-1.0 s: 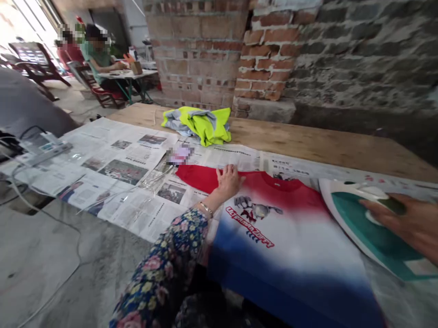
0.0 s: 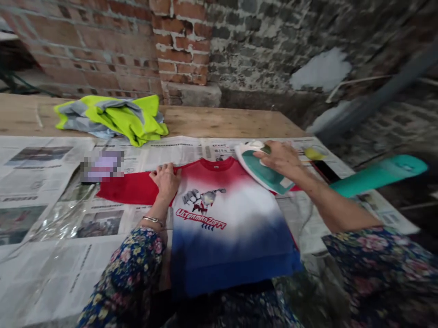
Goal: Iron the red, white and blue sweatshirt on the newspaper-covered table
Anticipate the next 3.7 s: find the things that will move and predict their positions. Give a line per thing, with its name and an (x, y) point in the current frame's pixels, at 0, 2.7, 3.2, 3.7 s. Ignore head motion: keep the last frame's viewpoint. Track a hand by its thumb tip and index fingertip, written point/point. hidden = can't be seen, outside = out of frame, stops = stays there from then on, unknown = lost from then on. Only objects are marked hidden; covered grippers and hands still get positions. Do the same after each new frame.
white and teal steam iron: (264, 167) (324, 174) (255, 200) (277, 187)
left hand: (177, 171)/(175, 169) (170, 170)/(168, 168) (173, 167)/(168, 168) (173, 162)/(168, 161)
right hand: (254, 153)/(256, 148) (320, 151)/(330, 155) (253, 189)/(252, 180) (276, 173)/(277, 168)

